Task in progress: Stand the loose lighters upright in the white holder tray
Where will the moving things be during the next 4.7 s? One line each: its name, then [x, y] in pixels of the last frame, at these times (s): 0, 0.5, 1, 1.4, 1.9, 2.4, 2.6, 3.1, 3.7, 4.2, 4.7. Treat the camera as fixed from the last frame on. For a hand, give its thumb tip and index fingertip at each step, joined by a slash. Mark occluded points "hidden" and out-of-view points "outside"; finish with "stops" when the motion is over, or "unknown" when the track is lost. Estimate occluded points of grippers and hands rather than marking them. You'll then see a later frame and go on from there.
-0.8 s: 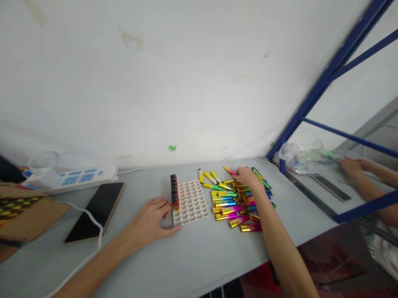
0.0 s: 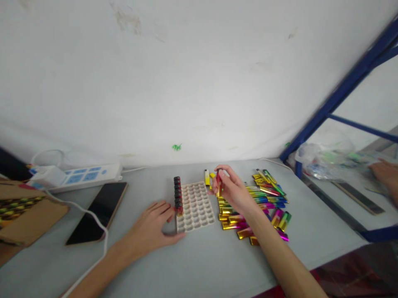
red and gold lighter: [219, 184] [209, 194] [207, 195] [189, 202] [181, 212] stops
red and gold lighter: hidden hidden hidden hidden hidden hidden hidden [268, 183] [263, 165] [220, 179] [209, 191]
right hand: [219, 171]/[215, 172] [198, 191]/[206, 207] [199, 191]/[205, 204] [189, 199]/[192, 204] [180, 215]/[182, 213] [176, 221]/[183, 215] [188, 210]/[193, 207] [271, 184]/[265, 184] [263, 170]/[262, 170] [222, 165]/[220, 169] unknown

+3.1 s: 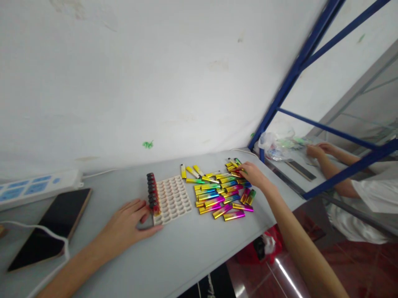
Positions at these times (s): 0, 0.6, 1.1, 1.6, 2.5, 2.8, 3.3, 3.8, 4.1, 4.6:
red and gold lighter: [238, 170] [232, 155] [190, 170] [180, 183] [161, 206] [161, 211] [158, 214] stops
red and gold lighter: hidden hidden hidden [235, 178] [235, 178] [235, 178] [235, 178] [238, 177] [240, 176] [233, 160]
left hand: [161, 223]/[140, 225] [162, 224]/[142, 225] [163, 227]/[145, 225] [164, 229]/[145, 225] [164, 229]/[148, 225] [164, 228]/[150, 223] [162, 227]/[150, 223] [162, 224]/[142, 225] stops
right hand: [240, 171]/[237, 171] [232, 158]/[231, 159] [191, 156]/[192, 161] unknown

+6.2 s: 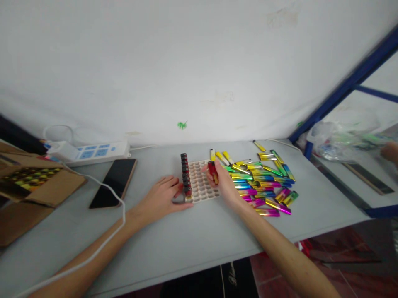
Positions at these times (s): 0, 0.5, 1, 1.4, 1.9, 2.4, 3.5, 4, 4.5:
red and gold lighter: [213, 172] [199, 190] [194, 194] [188, 195] [184, 198] stops
left hand: [192, 205]/[178, 198] [192, 207]/[181, 197] [191, 204]/[182, 195] [187, 202]/[178, 196] [189, 202]/[176, 199] [187, 200]/[176, 198] [184, 201]/[177, 197] [186, 205]/[176, 199] [184, 202]/[176, 197]
right hand: [211, 158]/[205, 174] [193, 186]/[206, 191] [185, 202]/[192, 195] [181, 206]/[193, 197] [219, 192]/[220, 183] [197, 203]/[191, 179] [193, 207]/[190, 182] stops

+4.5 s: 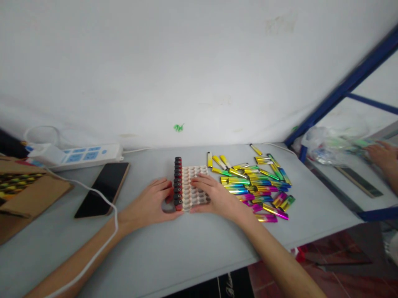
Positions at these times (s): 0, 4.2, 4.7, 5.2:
silver and gold lighter: [210, 160] [206, 152] [215, 155] [208, 153]
right hand: [190, 214]/[187, 185] [199, 148]/[204, 154] [205, 148]/[213, 164] [201, 151]/[201, 159]

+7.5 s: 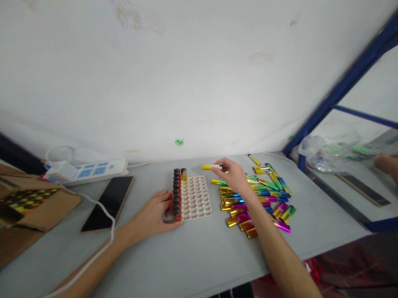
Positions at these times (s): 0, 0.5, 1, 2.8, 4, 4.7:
silver and gold lighter: [211, 167] [215, 165] [215, 170] [186, 177] stops
right hand: [210, 168]/[213, 167] [210, 160]/[208, 166] [205, 166]/[212, 178] [191, 186]/[190, 180] [191, 194]/[189, 195] [190, 194]/[189, 196]

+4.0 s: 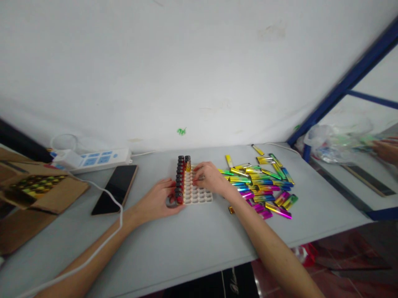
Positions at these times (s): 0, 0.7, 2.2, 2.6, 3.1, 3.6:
silver and gold lighter: [229, 161] [229, 161] [213, 157] [211, 160] [192, 167] [188, 169]
right hand: [194, 183]/[192, 184] [193, 183]/[192, 184] [206, 149]/[211, 165] [202, 155]/[205, 165] [191, 165]/[194, 170] [184, 170]/[188, 168]

